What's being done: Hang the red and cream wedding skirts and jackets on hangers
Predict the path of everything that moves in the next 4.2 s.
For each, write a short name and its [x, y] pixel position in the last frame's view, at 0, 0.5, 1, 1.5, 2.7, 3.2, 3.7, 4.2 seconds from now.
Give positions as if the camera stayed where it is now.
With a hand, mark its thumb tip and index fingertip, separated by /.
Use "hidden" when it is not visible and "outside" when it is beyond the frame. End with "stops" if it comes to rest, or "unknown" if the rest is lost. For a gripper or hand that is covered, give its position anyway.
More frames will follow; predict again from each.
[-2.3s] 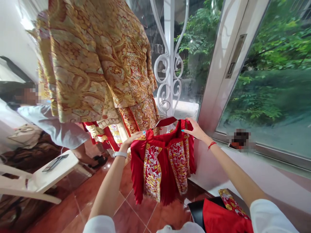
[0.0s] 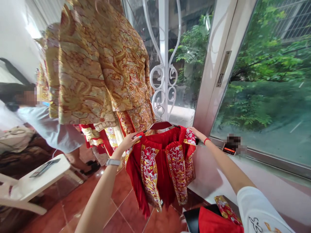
red embroidered wedding skirt: [163, 163] [161, 163] [164, 162] [166, 164] [160, 156] [159, 159] [160, 161] [165, 163]
left hand: [142, 137]/[141, 138] [140, 137]/[140, 133] [143, 137]/[142, 136] [146, 137]/[145, 136] [166, 174]/[159, 164] unknown
right hand: [185, 128]/[187, 130] [183, 131]/[180, 127] [179, 124]/[185, 131] [183, 133]/[183, 133] [158, 158]/[159, 159] [163, 157]/[164, 161] [154, 149]/[158, 156] [160, 150]/[165, 156]

